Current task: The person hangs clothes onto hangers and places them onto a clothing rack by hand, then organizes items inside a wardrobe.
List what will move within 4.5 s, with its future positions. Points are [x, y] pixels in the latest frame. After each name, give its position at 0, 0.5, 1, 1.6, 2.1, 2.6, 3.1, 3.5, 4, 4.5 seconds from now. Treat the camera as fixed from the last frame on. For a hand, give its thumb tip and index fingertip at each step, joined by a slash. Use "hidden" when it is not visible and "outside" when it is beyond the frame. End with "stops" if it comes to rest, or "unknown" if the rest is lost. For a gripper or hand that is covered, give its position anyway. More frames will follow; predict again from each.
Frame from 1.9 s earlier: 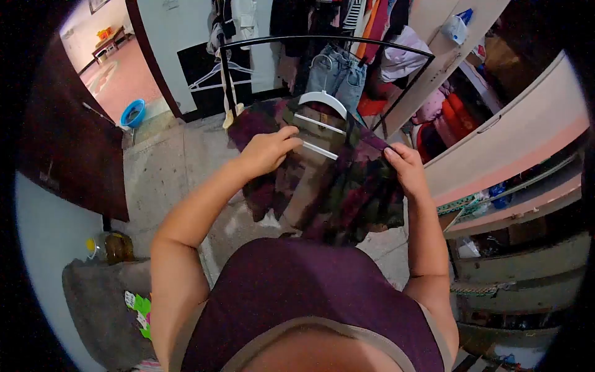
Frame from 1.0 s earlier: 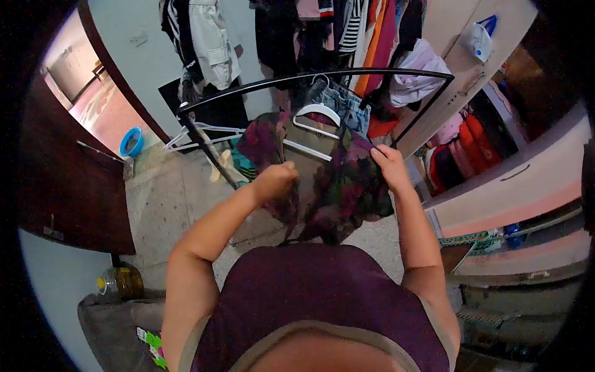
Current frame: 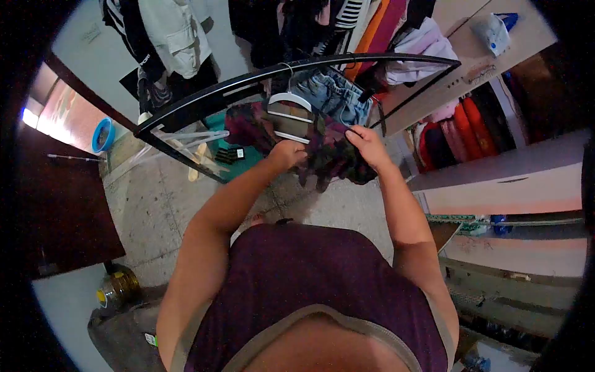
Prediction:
dark floral shirt on white hanger: [302, 141] [281, 140] [272, 141] [275, 142] [269, 136] [267, 135] stops
left hand: [305, 157]/[302, 152] [292, 162]/[290, 158] [267, 158]/[273, 152] [274, 149]/[277, 141] [268, 145]/[264, 143] [263, 151]/[265, 143] [256, 153]/[256, 147] [258, 159]/[261, 152] [263, 161]/[264, 156] [264, 157]/[264, 152]
right hand: [347, 134]/[347, 137] [299, 160]/[292, 146] [302, 166]/[301, 164] [281, 155]/[278, 154] [277, 156]/[270, 154] [282, 151]/[274, 147] [274, 157]/[269, 156] [267, 163]/[261, 163] [271, 154]/[266, 153] [270, 157]/[272, 156]

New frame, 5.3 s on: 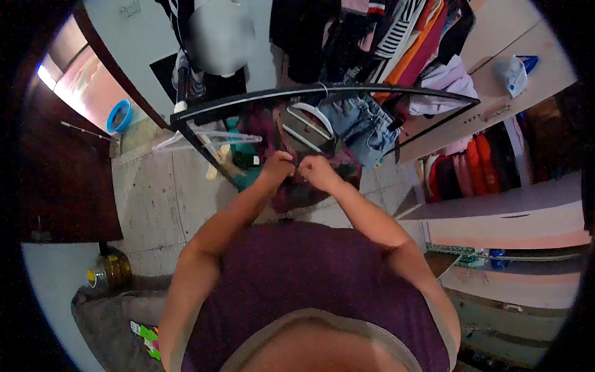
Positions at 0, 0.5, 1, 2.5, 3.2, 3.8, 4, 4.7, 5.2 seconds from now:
left hand: [290, 169]/[289, 159] [292, 171]/[291, 158] [291, 169]/[292, 158] [295, 170]/[292, 149] [297, 171]/[299, 164] [295, 170]/[293, 163] [303, 183]/[303, 178] [276, 213]/[275, 211] [265, 201]/[266, 198]
right hand: [301, 170]/[302, 171] [303, 171]/[303, 171] [302, 171]/[302, 170] [303, 172]/[302, 172] [304, 169]/[303, 169] [305, 173]/[305, 171] [307, 170]/[306, 169] [314, 163]/[320, 168] [339, 148]/[342, 133]

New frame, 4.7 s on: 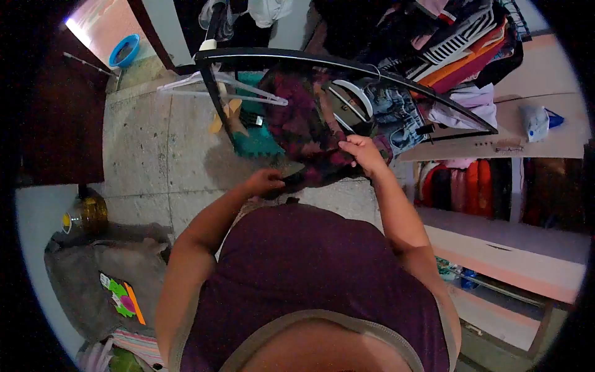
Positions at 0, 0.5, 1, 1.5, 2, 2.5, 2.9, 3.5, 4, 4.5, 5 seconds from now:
dark floral shirt on white hanger: [316, 128] [317, 123] [317, 111] [340, 140] [364, 161] [374, 166] [380, 148] [396, 143] [415, 123] [422, 132] [428, 136]
left hand: [283, 186]/[281, 182] [271, 170]/[273, 166] [275, 168]/[275, 165] [289, 121]/[288, 113] [340, 110]/[344, 83] [406, 132]/[409, 118] [432, 111]/[417, 100] [461, 126]/[448, 108] [503, 90]/[489, 67] [490, 83]/[501, 64] [484, 34]/[470, 32]
right hand: [341, 144]/[346, 152] [373, 138]/[381, 124] [369, 147]/[372, 147] [411, 155]/[412, 157] [456, 188]/[453, 189] [473, 205]/[466, 211] [475, 214]/[472, 203] [502, 202]/[499, 190] [529, 195]/[532, 180] [541, 202]/[537, 193] [546, 207]/[543, 197]

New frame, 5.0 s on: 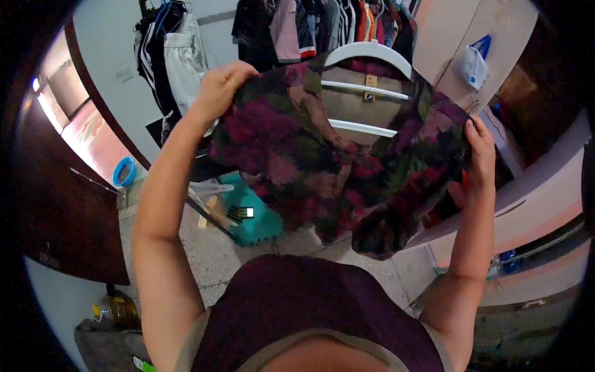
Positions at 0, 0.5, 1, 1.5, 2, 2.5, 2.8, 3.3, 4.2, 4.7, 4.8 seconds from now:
dark floral shirt on white hanger: [339, 158] [356, 100] [320, 75] [256, 64] [245, 57] [241, 57] [241, 57] [241, 57] hidden hidden hidden
left hand: [246, 69]/[253, 72] [247, 76]/[276, 78] [234, 102]/[256, 103] [181, 98]/[195, 96] [172, 113]/[182, 109] [177, 118]/[185, 114] [168, 111]/[178, 110] [181, 127]/[195, 90] outside outside outside
right hand: [469, 119]/[459, 116] [503, 67]/[494, 57] outside outside outside [231, 13]/[238, 13] [263, 74]/[267, 71] [300, 324]/[307, 322] outside outside outside

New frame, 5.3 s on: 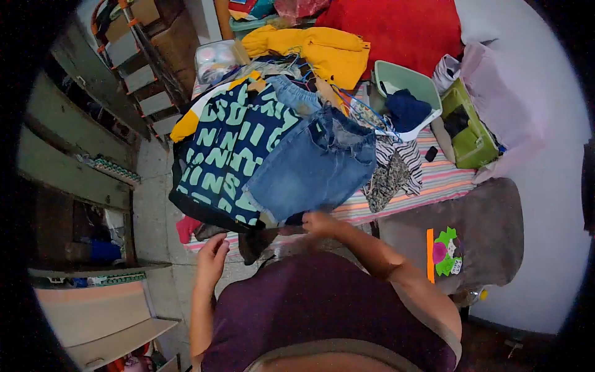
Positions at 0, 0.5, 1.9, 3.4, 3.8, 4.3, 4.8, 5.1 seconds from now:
blue denim shorts: [314, 167] [312, 164] [297, 232] [310, 207] [312, 208] [307, 214] [299, 232] [294, 239]
bunch of blue and white wire hangers: [370, 117] [370, 117] [370, 117] [360, 140] [359, 141] [361, 137] [362, 136] [343, 174]
left hand: [224, 246]/[223, 238] [257, 222]/[253, 214] [298, 264]/[269, 245] [318, 204]/[305, 185] [319, 203]/[304, 186] [316, 219]/[301, 203] [305, 243]/[289, 230] [302, 258]/[286, 244]
right hand: [304, 229]/[308, 227] [328, 134]/[331, 126] [298, 286]/[296, 272] [376, 156]/[379, 152] [368, 151]/[368, 157] [372, 132]/[370, 135] [379, 148]/[378, 149] [370, 176]/[366, 175]

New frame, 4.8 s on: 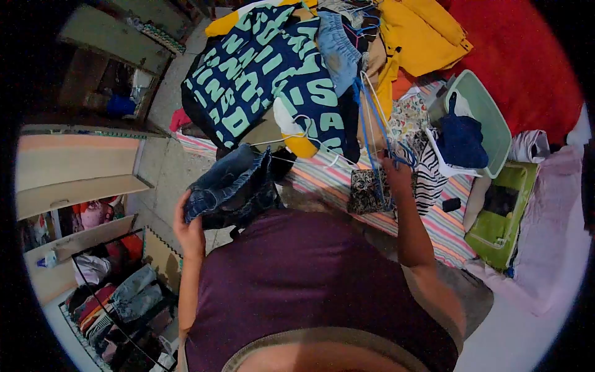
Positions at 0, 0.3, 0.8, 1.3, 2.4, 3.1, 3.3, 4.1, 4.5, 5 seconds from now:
blue denim shorts: [232, 189] [225, 192] [220, 210] [215, 214] [277, 207] [333, 192] [334, 189] [239, 214] [191, 222] [182, 217]
bunch of blue and white wire hangers: [379, 135] [326, 159] [284, 157] [292, 161] [446, 238] [462, 201] stops
left hand: [197, 212]/[191, 192] [191, 222]/[184, 202] [186, 240]/[175, 223] [174, 243]/[162, 223] [231, 210]/[231, 180] [283, 208]/[285, 177] [279, 211]/[279, 182] [201, 233]/[195, 207] [171, 238]/[163, 221] [157, 241]/[146, 225]
right hand: [385, 162]/[387, 161] [353, 183]/[353, 177] [315, 145]/[317, 137] [308, 155]/[313, 153] [448, 245]/[443, 248] [443, 209]/[447, 211] [436, 169]/[438, 162] outside [174, 292]/[154, 303] [354, 81]/[359, 78]

